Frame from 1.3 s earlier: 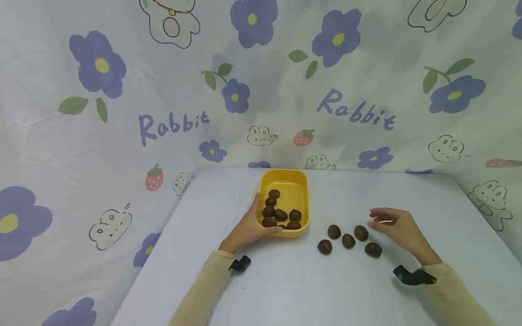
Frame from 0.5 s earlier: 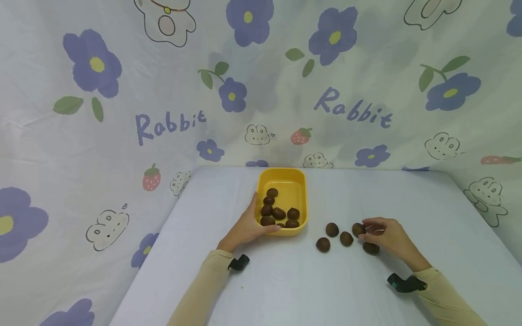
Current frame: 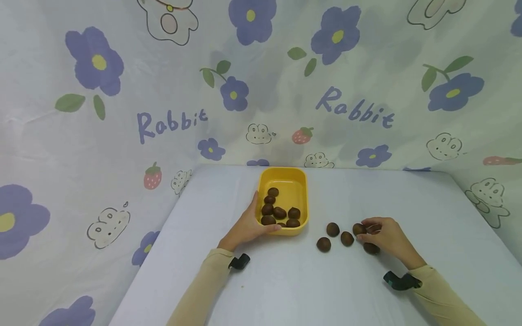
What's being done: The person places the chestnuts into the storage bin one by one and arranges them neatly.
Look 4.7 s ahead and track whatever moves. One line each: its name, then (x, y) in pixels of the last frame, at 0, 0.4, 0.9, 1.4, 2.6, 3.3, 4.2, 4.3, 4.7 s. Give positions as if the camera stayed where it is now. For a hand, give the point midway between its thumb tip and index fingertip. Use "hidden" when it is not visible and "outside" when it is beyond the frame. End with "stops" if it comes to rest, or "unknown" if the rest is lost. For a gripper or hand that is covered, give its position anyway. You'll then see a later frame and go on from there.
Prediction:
brown chestnut: (359, 230) (358, 227) (350, 212) (331, 196) (285, 191) (282, 199) (282, 206) stops
right hand: (353, 233) (353, 231) (345, 214) (327, 198) (279, 193) (274, 202) (274, 209) stops

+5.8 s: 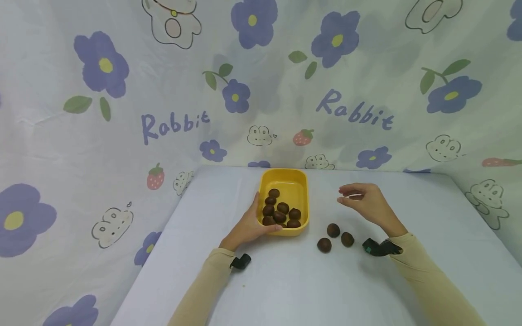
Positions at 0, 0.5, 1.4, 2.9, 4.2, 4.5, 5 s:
brown chestnut: (374, 245) (374, 245) (372, 246) (359, 222) (317, 181) (307, 177) (292, 174)
right hand: (332, 196) (363, 214) (365, 245) (353, 224) (310, 183) (301, 177) (284, 175)

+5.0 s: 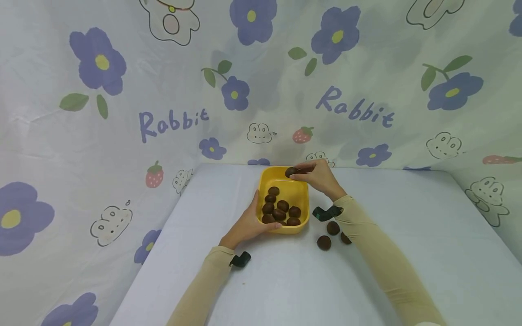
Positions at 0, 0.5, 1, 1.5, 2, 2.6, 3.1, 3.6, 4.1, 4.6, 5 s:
brown chestnut: (291, 172) (282, 173) (283, 178) (284, 184) (284, 187) stops
right hand: (284, 173) (274, 174) (274, 180) (277, 189) (278, 191) (280, 175) (311, 176) (340, 199) (345, 225) (342, 237) (341, 240)

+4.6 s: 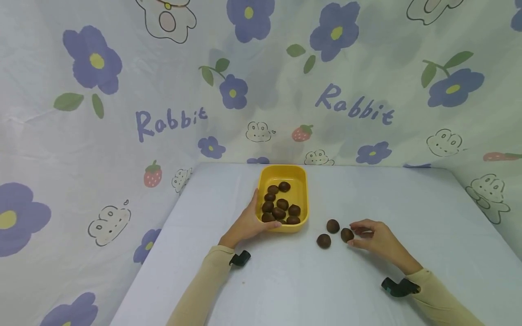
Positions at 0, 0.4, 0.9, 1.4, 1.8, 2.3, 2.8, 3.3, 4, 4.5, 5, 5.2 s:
brown chestnut: (347, 235) (346, 234) (346, 234) (347, 219) (337, 205) (322, 187) (301, 180) (286, 181) (281, 186) (281, 191) stops
right hand: (342, 236) (340, 238) (340, 237) (342, 223) (332, 207) (315, 190) (294, 182) (278, 182) (272, 188) (273, 196) stops

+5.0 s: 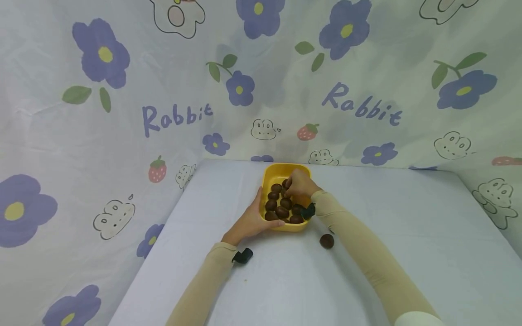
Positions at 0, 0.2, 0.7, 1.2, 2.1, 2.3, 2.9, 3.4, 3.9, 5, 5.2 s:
brown chestnut: (336, 228) (336, 228) (336, 228) (336, 228) (336, 228) (336, 228) (337, 226) (336, 225) (337, 214) (328, 184) (326, 181)
right hand: (279, 196) (279, 197) (283, 181) (316, 182) (337, 216) (335, 222) (330, 227) (329, 228) (331, 217) (321, 186) (319, 183)

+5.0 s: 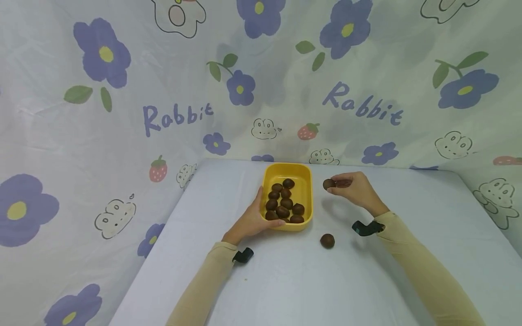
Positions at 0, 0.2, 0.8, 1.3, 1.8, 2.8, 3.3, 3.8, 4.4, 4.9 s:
brown chestnut: (329, 184) (327, 181) (315, 176) (305, 179) (300, 182) (299, 188) stops
right hand: (321, 186) (319, 182) (307, 178) (297, 180) (292, 183) (289, 190) (290, 191) (296, 180) (326, 189) (328, 214)

